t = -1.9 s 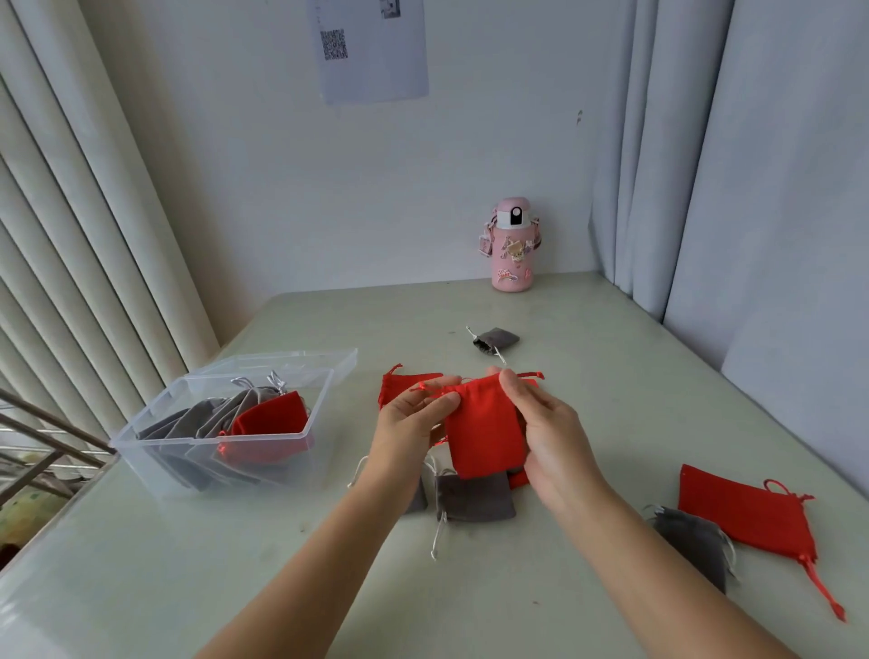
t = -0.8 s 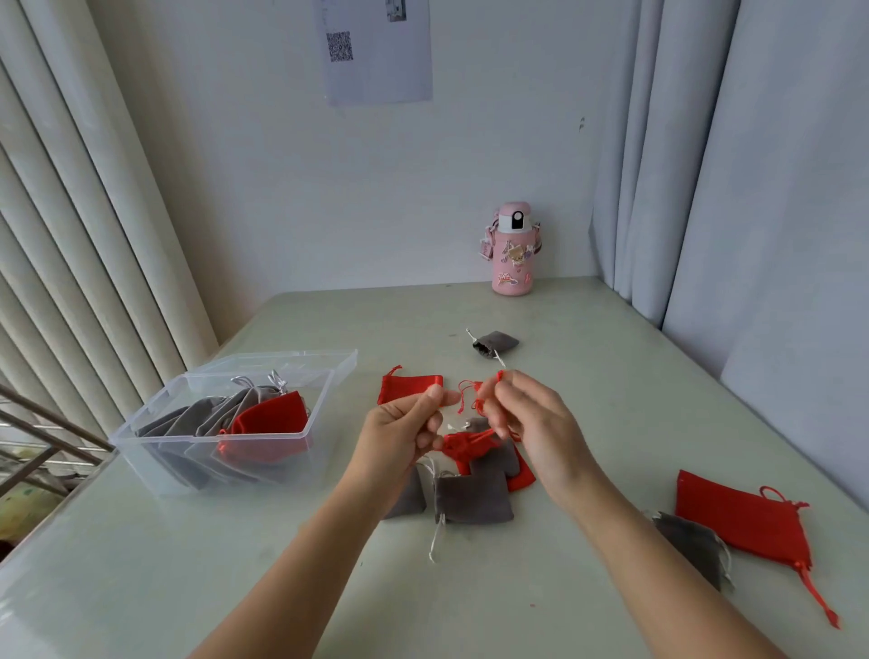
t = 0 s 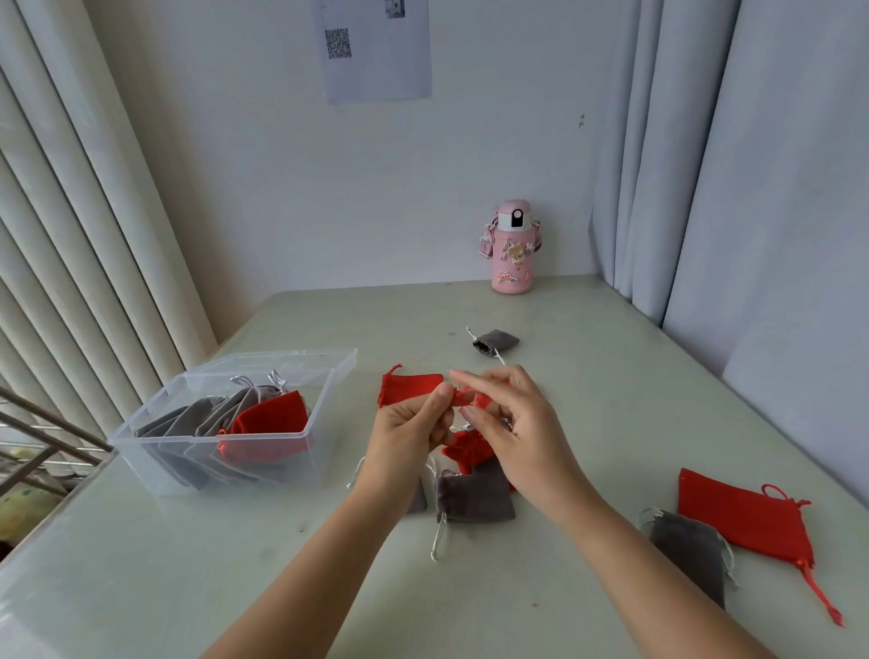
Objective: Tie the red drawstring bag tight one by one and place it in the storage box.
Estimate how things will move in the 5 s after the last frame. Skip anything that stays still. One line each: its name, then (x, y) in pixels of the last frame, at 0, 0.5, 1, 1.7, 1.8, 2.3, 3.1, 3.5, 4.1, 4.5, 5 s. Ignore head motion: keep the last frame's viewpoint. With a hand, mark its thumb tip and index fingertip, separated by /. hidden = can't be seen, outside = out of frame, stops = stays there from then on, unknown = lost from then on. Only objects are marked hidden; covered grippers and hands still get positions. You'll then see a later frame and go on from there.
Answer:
small red drawstring bag: (470, 450) (472, 459) (468, 466) (465, 427) (474, 404) (486, 384) (481, 426) (460, 444) (461, 451) (472, 452) (477, 444)
gray drawstring bag with white cord: (478, 499) (478, 499) (478, 499) (478, 499) (478, 499) (478, 499) (478, 499) (468, 502) (507, 571) stops
left hand: (449, 384)/(467, 415) (465, 409)/(476, 419) (458, 412)/(454, 407) (451, 395)/(431, 399) (445, 388)/(421, 392) (451, 396)/(439, 413) (462, 457)/(452, 459) (466, 417)/(459, 434) (433, 374)/(452, 393) (457, 396)/(474, 400) (459, 407)/(476, 392)
right hand: (467, 406)/(454, 368) (476, 389)/(476, 426) (459, 415)/(446, 399) (497, 387)/(505, 390) (515, 377)/(522, 385) (527, 379)/(543, 389) (486, 447)/(481, 437) (474, 438)/(466, 426) (485, 406)/(461, 407) (466, 391)/(456, 400) (470, 405)/(463, 394)

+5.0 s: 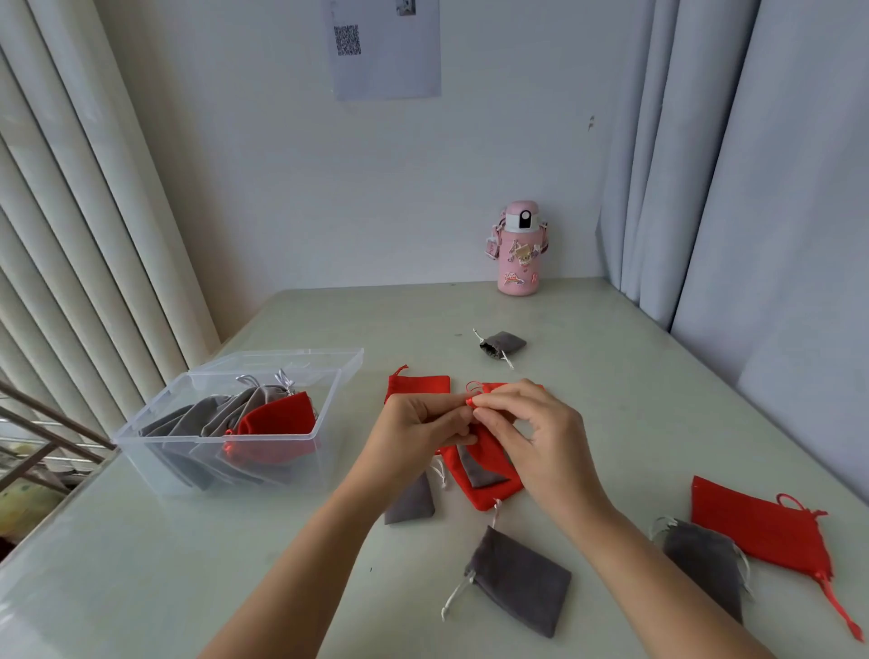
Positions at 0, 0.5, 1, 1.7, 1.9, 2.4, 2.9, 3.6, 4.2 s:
small red drawstring bag: (489, 448) (485, 441) (489, 445) (493, 444) (493, 443) (507, 446) (511, 452) (496, 442) (499, 460)
left hand: (470, 411)/(488, 396) (473, 409)/(485, 402) (474, 403)/(485, 402) (474, 409)/(483, 412) (472, 403)/(485, 404) (475, 393)/(484, 412) (483, 400)/(485, 412) (477, 398)/(488, 402) (471, 390)/(487, 407)
right hand: (482, 409)/(475, 398) (481, 401)/(462, 388) (486, 410)/(478, 402) (486, 402)/(468, 374) (485, 401)/(466, 368) (476, 414)/(483, 400) (483, 416)/(491, 411) (477, 409)/(468, 392) (479, 403)/(478, 409)

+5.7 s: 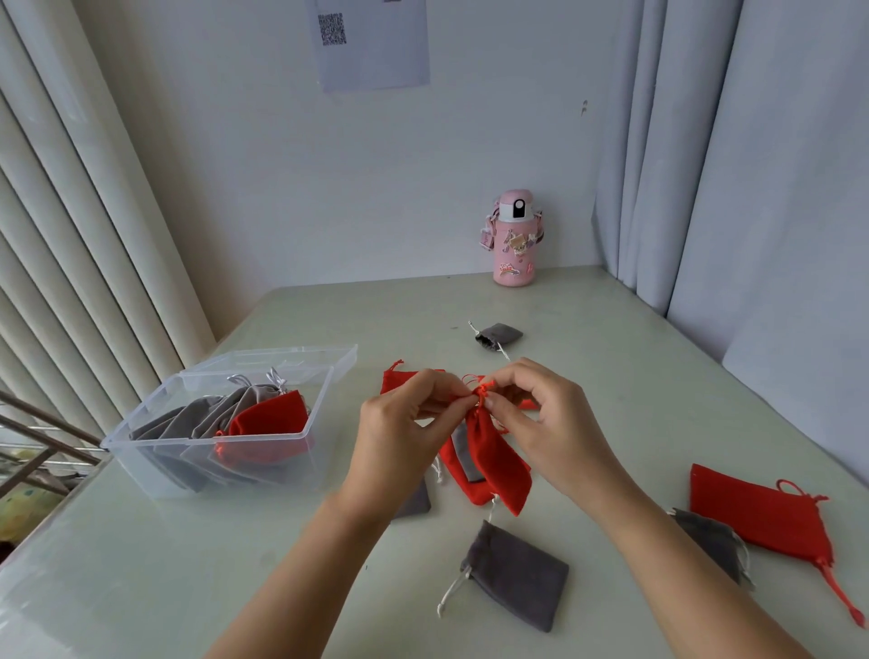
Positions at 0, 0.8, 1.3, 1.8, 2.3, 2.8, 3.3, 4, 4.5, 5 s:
small red drawstring bag: (498, 459) (486, 447) (458, 451) (499, 445) (337, 352) (269, 404) (262, 381) (277, 375) (274, 404) (282, 414)
left hand: (470, 404)/(469, 395) (460, 389)/(449, 388) (445, 390)/(443, 399) (465, 392)/(470, 406) (326, 342)/(313, 316) (272, 390)/(266, 384) (267, 363)/(276, 346) (261, 365)/(276, 367) (262, 411)/(258, 391) (278, 429)/(305, 424)
right hand: (482, 395)/(476, 394) (490, 389)/(483, 395) (486, 395)/(484, 403) (502, 388)/(504, 394) (473, 396)/(478, 378) (465, 441)/(464, 419) (464, 447)/(463, 425) (463, 453)/(460, 431) stops

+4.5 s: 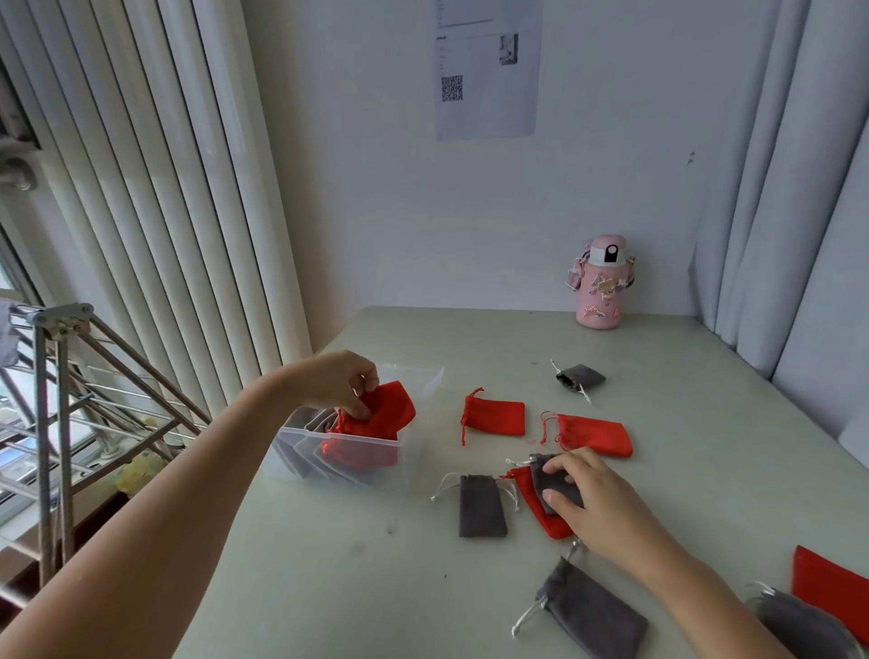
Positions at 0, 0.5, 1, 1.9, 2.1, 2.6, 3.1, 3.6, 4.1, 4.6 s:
small red drawstring bag: (382, 412) (388, 422) (381, 435) (393, 421) stops
small red drawstring bag: (494, 416) (494, 416) (494, 416) (503, 417) (501, 416) (550, 429) (576, 463) (569, 445) (570, 434) (558, 481)
left hand: (365, 416)/(366, 399) (376, 434)/(402, 434) (381, 435)/(387, 423) (492, 410)/(471, 408) (488, 418)/(470, 412) (523, 396)/(537, 384) (550, 437)/(560, 411) (512, 402)/(521, 436) (504, 399)/(503, 423) (536, 435)/(553, 437)
right hand: (542, 489)/(541, 468) (542, 487)/(541, 466) (540, 494)/(539, 468) (541, 481)/(584, 503) (545, 477)/(588, 502) (591, 413)/(590, 398) (598, 410)/(572, 422) (637, 411)/(625, 413) (636, 402)/(634, 417) (587, 419)/(582, 420)

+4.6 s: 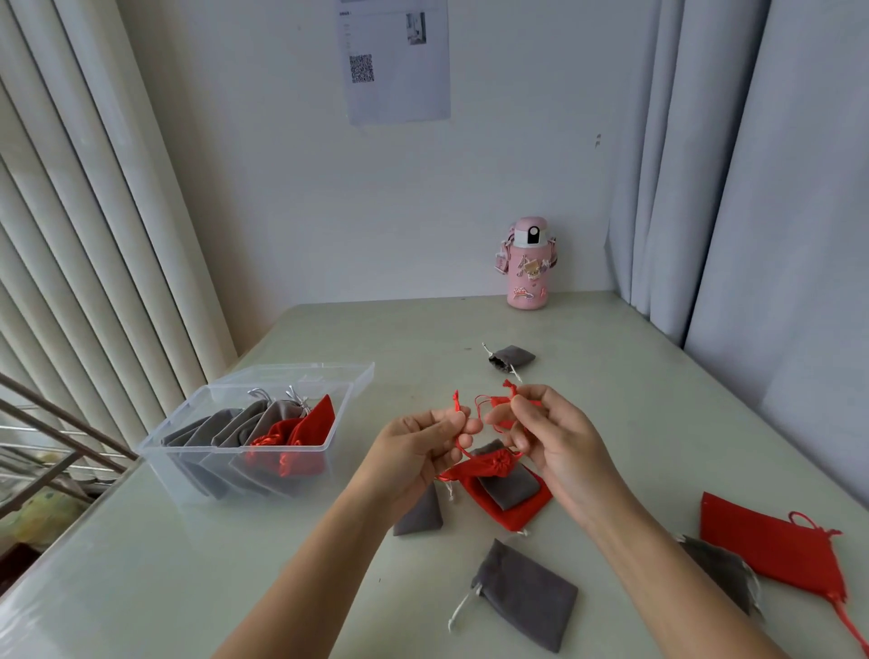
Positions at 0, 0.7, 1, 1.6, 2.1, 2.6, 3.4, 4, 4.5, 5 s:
small red drawstring bag: (485, 465) (480, 472) (482, 469) (493, 492) (482, 474) (492, 465) (503, 478) (462, 479) (470, 478) (466, 497)
left hand: (463, 420)/(478, 421) (476, 409)/(487, 430) (478, 413)/(486, 435) (477, 430)/(480, 422) (453, 396)/(471, 401) (455, 409)/(457, 420) (478, 477)/(482, 465) (455, 408)/(454, 430) (458, 407)/(471, 420) (457, 432)/(469, 442)
right hand: (509, 399)/(505, 400) (473, 433)/(498, 420) (482, 423)/(481, 435) (476, 432)/(471, 412) (497, 429)/(477, 428) (558, 413)/(542, 412) (513, 433)/(504, 432) (494, 445)/(493, 465) (485, 442)/(487, 462) (455, 449)/(452, 440)

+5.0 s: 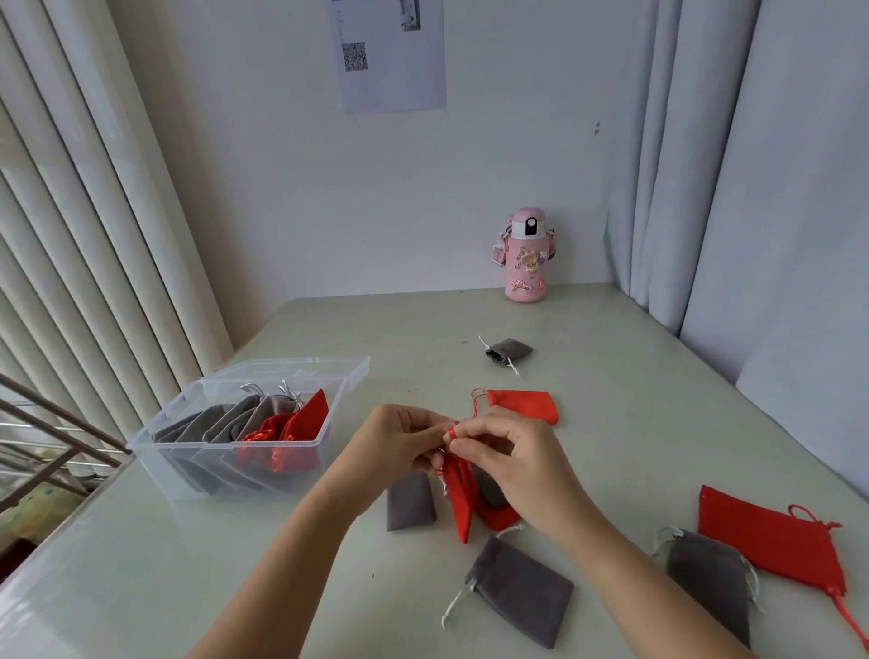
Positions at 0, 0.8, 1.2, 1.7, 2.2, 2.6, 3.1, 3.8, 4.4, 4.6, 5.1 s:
small red drawstring bag: (460, 492) (472, 495) (473, 474) (477, 472) (474, 473) (475, 464) (470, 460) (472, 476) (465, 496) (471, 488) (460, 484)
left hand: (452, 426)/(464, 436) (474, 433)/(488, 436) (472, 416)/(484, 421) (467, 409)/(483, 420) (475, 417)/(477, 425) (471, 408)/(483, 417) (476, 408)/(481, 404) (464, 412)/(467, 428) (464, 439)/(465, 434) (461, 436)/(454, 435) (465, 417)/(459, 414)
right hand: (449, 443)/(446, 435) (480, 424)/(484, 427) (482, 419)/(471, 408) (468, 425)/(478, 410) (471, 437)/(486, 428) (459, 435)/(485, 422) (470, 421)/(477, 416) (453, 432)/(457, 436) (466, 439)/(474, 450) (466, 433)/(471, 443) (473, 422)/(462, 406)

